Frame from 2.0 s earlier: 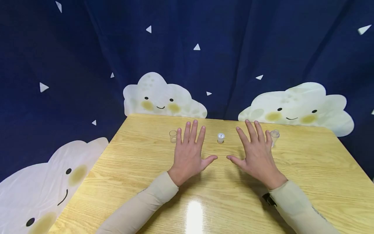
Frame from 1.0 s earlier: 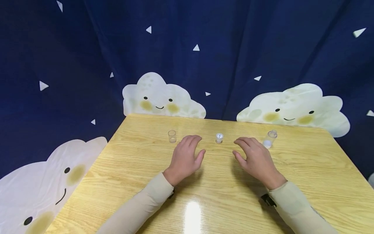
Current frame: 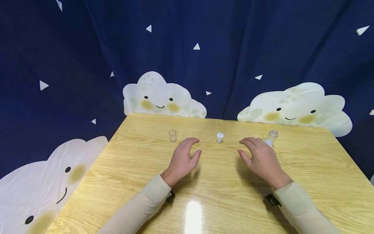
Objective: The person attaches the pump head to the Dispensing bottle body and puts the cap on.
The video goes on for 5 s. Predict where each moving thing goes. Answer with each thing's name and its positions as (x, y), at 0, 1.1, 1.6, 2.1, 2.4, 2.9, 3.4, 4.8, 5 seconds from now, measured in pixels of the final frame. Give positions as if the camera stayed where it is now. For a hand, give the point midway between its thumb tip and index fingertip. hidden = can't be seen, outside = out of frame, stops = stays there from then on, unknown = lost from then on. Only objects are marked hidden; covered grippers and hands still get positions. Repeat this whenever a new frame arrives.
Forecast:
clear dispensing bottle body: (271, 138) (271, 138) (271, 138) (271, 138) (270, 137) (269, 138) (270, 138) (246, 142) (244, 142)
right hand: (241, 147) (273, 145) (278, 139) (274, 134) (269, 135) (268, 136) (268, 137) (244, 141) (242, 141)

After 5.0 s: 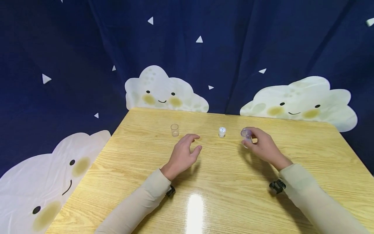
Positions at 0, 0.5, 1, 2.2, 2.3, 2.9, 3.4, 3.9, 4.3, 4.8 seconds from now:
left hand: (202, 142) (202, 141) (203, 141) (214, 128) (215, 128) (223, 130) (226, 132) (226, 132) (226, 132) (220, 130)
right hand: (244, 136) (241, 138) (241, 140) (243, 142) (242, 142) stops

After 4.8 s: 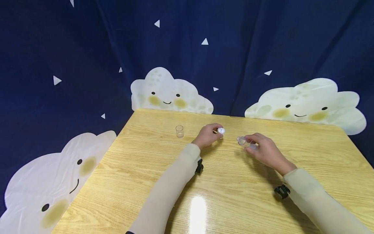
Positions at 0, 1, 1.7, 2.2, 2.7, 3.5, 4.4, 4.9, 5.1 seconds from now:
clear dispensing bottle body: (247, 143) (238, 141) (237, 140) (236, 140) (234, 141) (232, 143) stops
white pump head: (221, 131) (212, 137) (209, 136) (212, 136) (213, 138) (215, 140) stops
left hand: (224, 132) (216, 136) (212, 136) (215, 136) (218, 138) (221, 141) (218, 139) (218, 136) (219, 140)
right hand: (245, 144) (236, 141) (235, 140) (233, 140) (232, 141) (230, 142) stops

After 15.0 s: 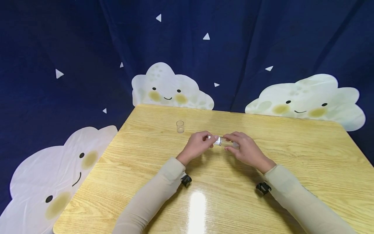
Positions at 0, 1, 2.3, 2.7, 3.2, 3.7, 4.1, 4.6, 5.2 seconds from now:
clear dispensing bottle body: (229, 143) (228, 143) (225, 145) (225, 141) (222, 129) (222, 126) stops
white pump head: (216, 140) (214, 140) (215, 138) (220, 130) (222, 117) stops
left hand: (217, 139) (217, 140) (204, 138) (197, 141) (198, 143) (201, 145) (197, 142) (180, 127) (182, 126)
right hand: (225, 142) (224, 143) (220, 144) (221, 135) (222, 123) stops

